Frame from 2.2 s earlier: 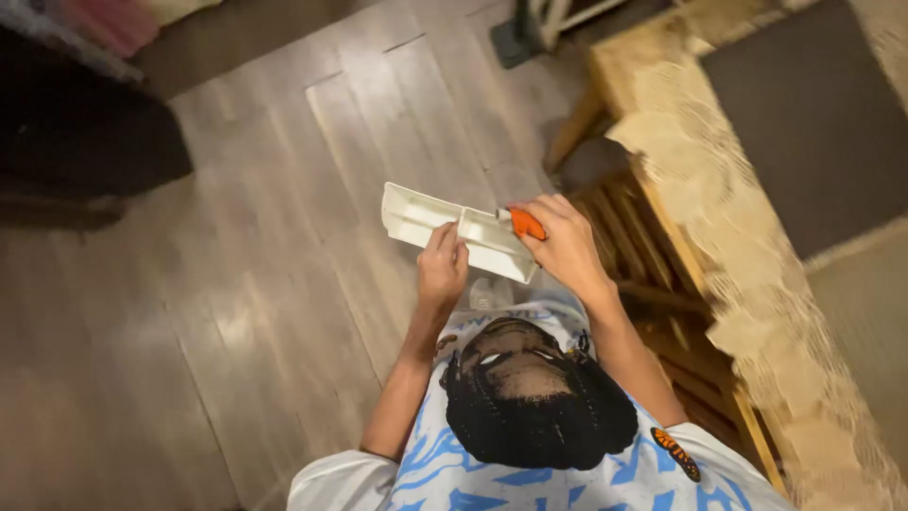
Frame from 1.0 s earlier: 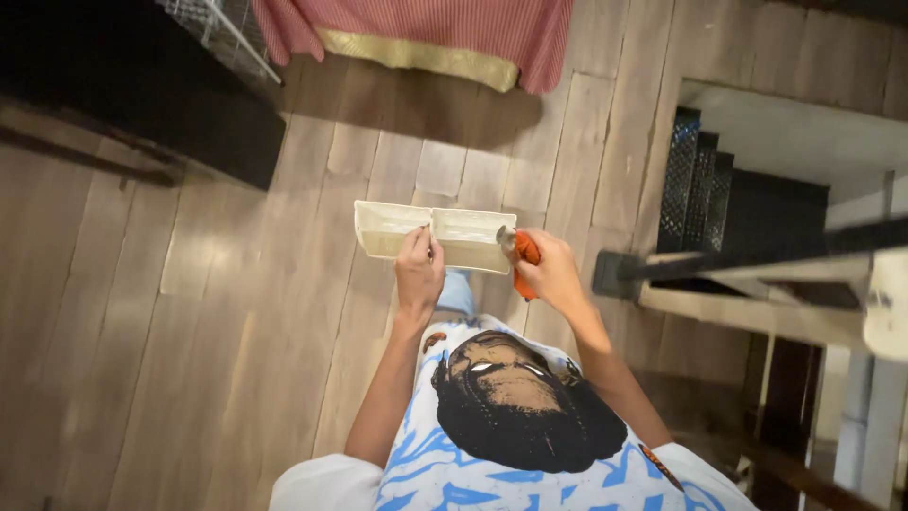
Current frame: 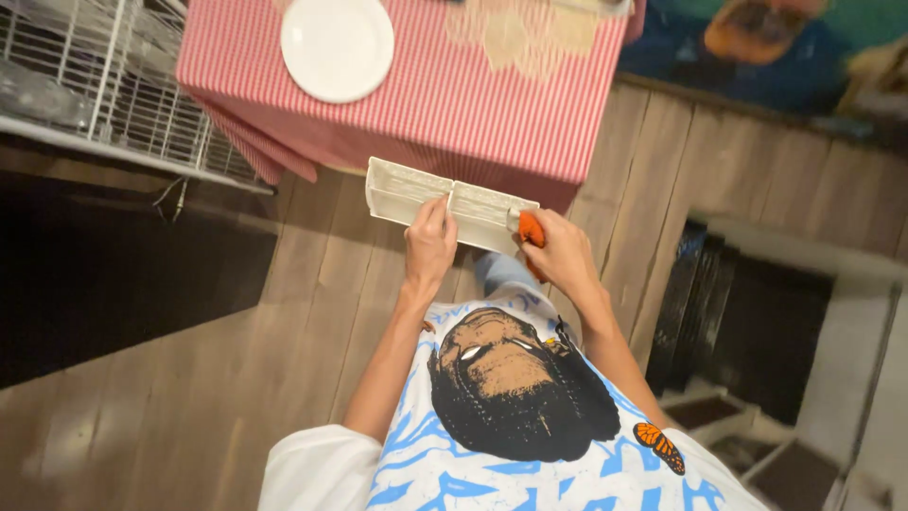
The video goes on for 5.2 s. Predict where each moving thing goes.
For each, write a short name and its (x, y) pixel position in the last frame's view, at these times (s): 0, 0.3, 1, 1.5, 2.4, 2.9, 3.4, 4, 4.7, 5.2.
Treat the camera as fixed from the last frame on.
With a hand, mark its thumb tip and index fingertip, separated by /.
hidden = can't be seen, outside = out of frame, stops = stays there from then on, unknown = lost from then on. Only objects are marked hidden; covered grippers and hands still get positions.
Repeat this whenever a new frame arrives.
long white two-compartment cutlery holder: (453, 206) (450, 175) (495, 76) (523, 72) (507, 89) (513, 85) (541, 50) (546, 38) stops
orange, blue and white cloth: (529, 233) (524, 197) (536, 131) (550, 125) (557, 126) (568, 131) (590, 101) (599, 84) (583, 111) (537, 149)
left hand: (447, 214)/(448, 195) (445, 190)/(445, 171) (495, 89)/(496, 73) (523, 83)/(520, 68) (506, 109)/(495, 88) (511, 96)/(511, 75) (540, 60)/(538, 37) (544, 52)/(541, 24) (531, 83)/(526, 51) (523, 155)/(524, 148)
right hand: (519, 236)/(527, 212) (522, 211)/(519, 185) (530, 138)/(544, 105) (546, 128)/(555, 102) (547, 128)/(555, 113) (563, 120)/(571, 114) (596, 86)/(599, 81) (597, 70)/(605, 64) (582, 97)/(605, 91) (544, 131)/(540, 157)

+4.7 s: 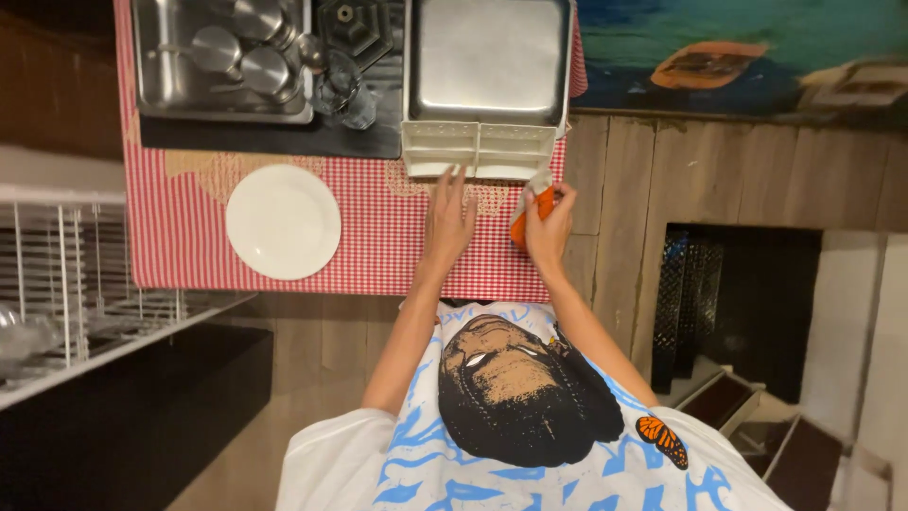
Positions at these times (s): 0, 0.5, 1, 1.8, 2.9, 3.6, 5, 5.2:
orange, blue and white cloth: (535, 209) (492, 262) (193, 336) outside outside outside (202, 250) (264, 247)
small white perforated cutlery holder: hidden hidden hidden outside outside outside (37, 246) (124, 214)
small utensil with green ornament: hidden hidden hidden hidden hidden outside (103, 264) (170, 237)
left hand: (474, 197)/(462, 165) (475, 282)/(477, 269) (197, 366)/(185, 351) outside outside outside (126, 279)/(119, 269) (181, 253)/(176, 241)
right hand: (531, 196)/(555, 183) (497, 238)/(499, 257) (200, 337)/(197, 312) outside outside outside (133, 274)/(123, 247) (189, 251)/(193, 223)

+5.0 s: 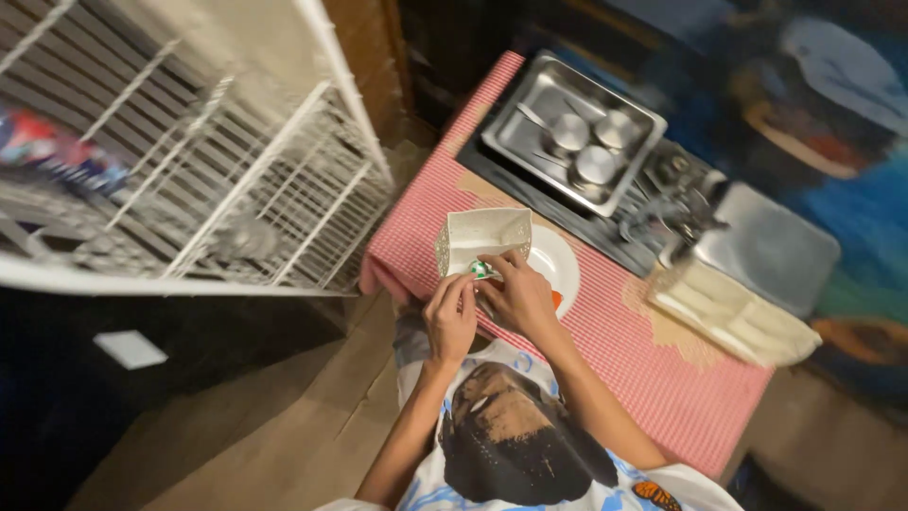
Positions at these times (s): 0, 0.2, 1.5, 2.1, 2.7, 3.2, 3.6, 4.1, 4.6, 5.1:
orange, blue and white cloth: (553, 299) (589, 322) (669, 376) (590, 324) (598, 333) (666, 369) (797, 433) (791, 432) (763, 436) hidden
small white perforated cutlery holder: (485, 238) (546, 248) (683, 327) (585, 281) (592, 274) (669, 321) (786, 424) (833, 452) (835, 458) (802, 462)
small utensil with green ornament: (481, 268) (529, 274) (686, 352) (605, 298) (600, 299) stops
left hand: (468, 284)/(471, 274) (512, 286)/(517, 275) (634, 353)/(638, 334) (562, 311)/(555, 300) (557, 301)/(555, 289) (615, 337)/(615, 323) (714, 425)/(718, 407) (747, 450)/(756, 435) (771, 464)/(810, 441) (746, 449)/(742, 420)
right hand: (476, 284)/(481, 258) (519, 288)/(530, 267) (670, 355)/(686, 349) (596, 297)/(600, 302) (627, 313)/(615, 315) (683, 377)/(689, 372) (810, 443)/(836, 450) (776, 438)/(792, 421) (756, 433)/(754, 437) (767, 455)/(755, 437)

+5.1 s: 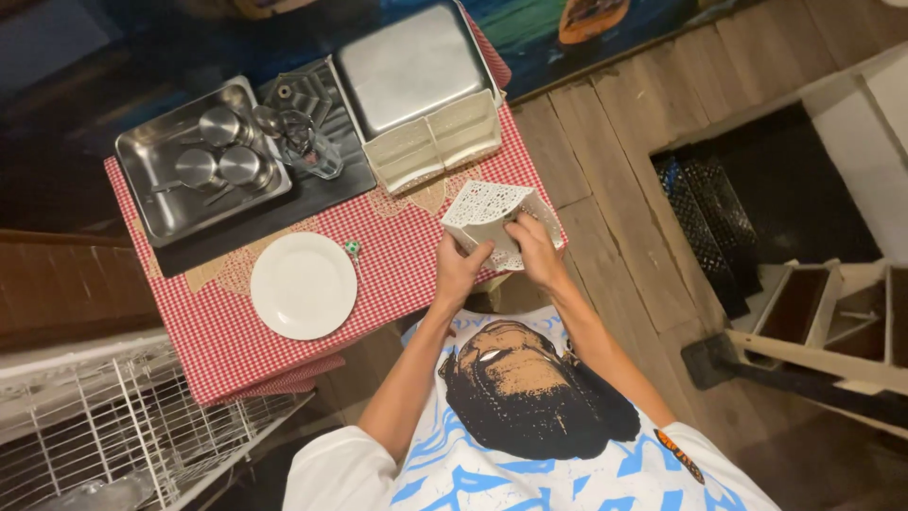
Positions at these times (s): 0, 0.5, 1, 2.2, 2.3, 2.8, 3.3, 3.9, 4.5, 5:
orange, blue and white cloth: hidden hidden hidden (480, 188) (477, 204) (470, 226) (473, 230) (477, 235) (475, 243) (503, 213)
small white perforated cutlery holder: (499, 221) (496, 222) (488, 213) (497, 194) (501, 200) (487, 210) (472, 214) (466, 221) (463, 217) (479, 216)
left hand: (490, 243)/(478, 223) (488, 238)/(472, 214) (481, 231)/(464, 211) (464, 219)/(459, 202) (453, 225)/(459, 207) (437, 227)/(443, 217) (459, 245)/(416, 187) (419, 222)/(439, 216) (422, 228)/(437, 221) (452, 222)/(441, 198)
right hand: (510, 227)/(499, 222) (513, 225)/(514, 236) (503, 216)/(500, 229) (491, 221)/(482, 207) (482, 224)/(475, 219) (458, 231)/(468, 256) (463, 264)/(462, 252) (462, 269)/(467, 264) (477, 254)/(464, 244) (504, 220)/(498, 196)

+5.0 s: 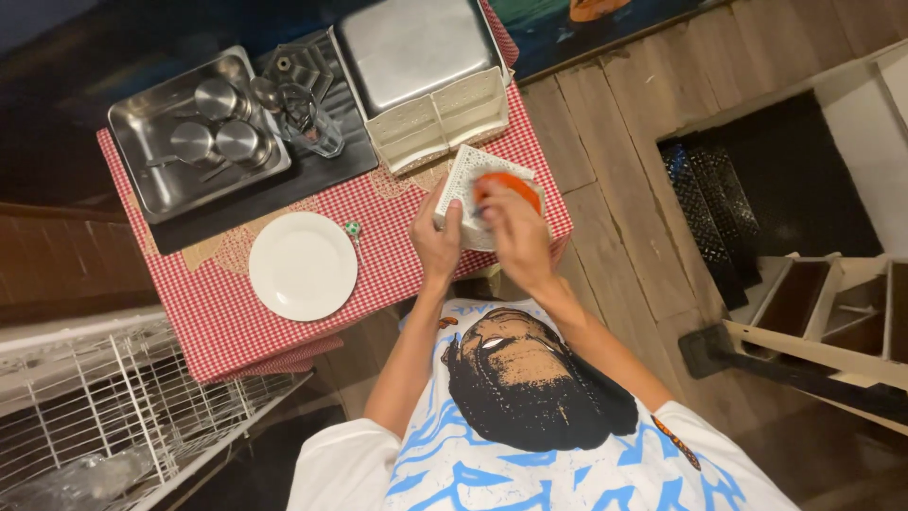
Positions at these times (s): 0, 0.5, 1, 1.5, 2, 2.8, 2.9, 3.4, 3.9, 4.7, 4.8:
orange, blue and white cloth: (508, 193) (498, 169) (489, 187) (535, 170) (486, 183) (534, 170) (536, 168) (492, 207) (479, 221) (471, 203) (476, 191)
small white perforated cutlery holder: (482, 196) (485, 217) (483, 213) (465, 219) (452, 231) (494, 196) (498, 199) (466, 183) (458, 173) (411, 206) (412, 192)
left hand: (455, 201)/(444, 176) (464, 212)/(460, 189) (451, 208)/(447, 187) (422, 214)/(452, 205) (433, 221)/(457, 212) (456, 216)/(480, 197) (466, 222)/(491, 203) (464, 223)/(446, 194) (451, 211)/(463, 193) (383, 222)/(421, 227) (384, 217)/(406, 223)
right hand: (508, 201)/(503, 175) (502, 181)/(496, 162) (483, 212)/(472, 190) (558, 143)/(536, 139) (503, 190)/(490, 180) (548, 187)/(532, 169) (547, 185)/(531, 169) (494, 215)/(500, 208) (483, 233)/(485, 220) (455, 194)/(461, 200) (459, 185)/(465, 187)

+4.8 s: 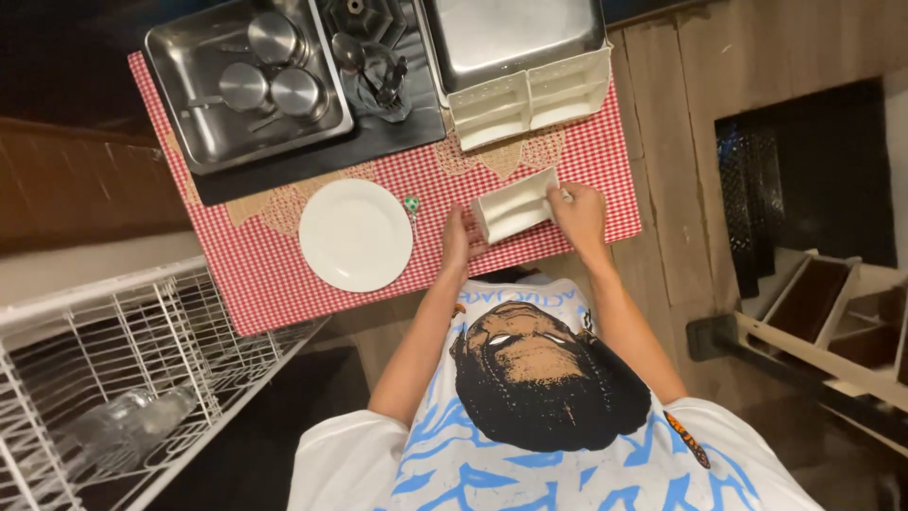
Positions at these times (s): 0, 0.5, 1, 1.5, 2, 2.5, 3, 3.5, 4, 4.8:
long white two-compartment cutlery holder: (529, 98) (529, 98) (529, 98) (534, 93) (535, 96) (540, 106) (547, 102) stops
orange, blue and white cloth: (563, 196) (583, 147) (607, 140) (630, 120) (615, 99) (617, 102) (630, 83) (642, 88) (618, 75) (623, 68)
small white perforated cutlery holder: (515, 206) (538, 143) (574, 127) (602, 118) stops
upside-down stainless steel pan: (515, 31) (515, 31) (515, 31) (515, 31) (515, 31) (515, 31) (515, 31) (515, 31) outside (527, 0)
left hand: (455, 205)/(472, 209) (517, 193)/(496, 164) (562, 156)/(523, 137) (549, 82)/(533, 94) (541, 88)/(539, 104) (545, 103)/(542, 118) (556, 101)/(546, 116) (604, 52)/(582, 55) (624, 37)/(592, 26) (628, 43)/(593, 33)
right hand: (547, 188)/(550, 188) (569, 138)/(576, 133) (596, 128)/(597, 117) (625, 101)/(625, 101) (611, 72)/(618, 44) (616, 77)/(614, 56) (616, 62)/(615, 56) (622, 49)/(608, 61) (608, 39)/(610, 59) (628, 37)/(627, 37)

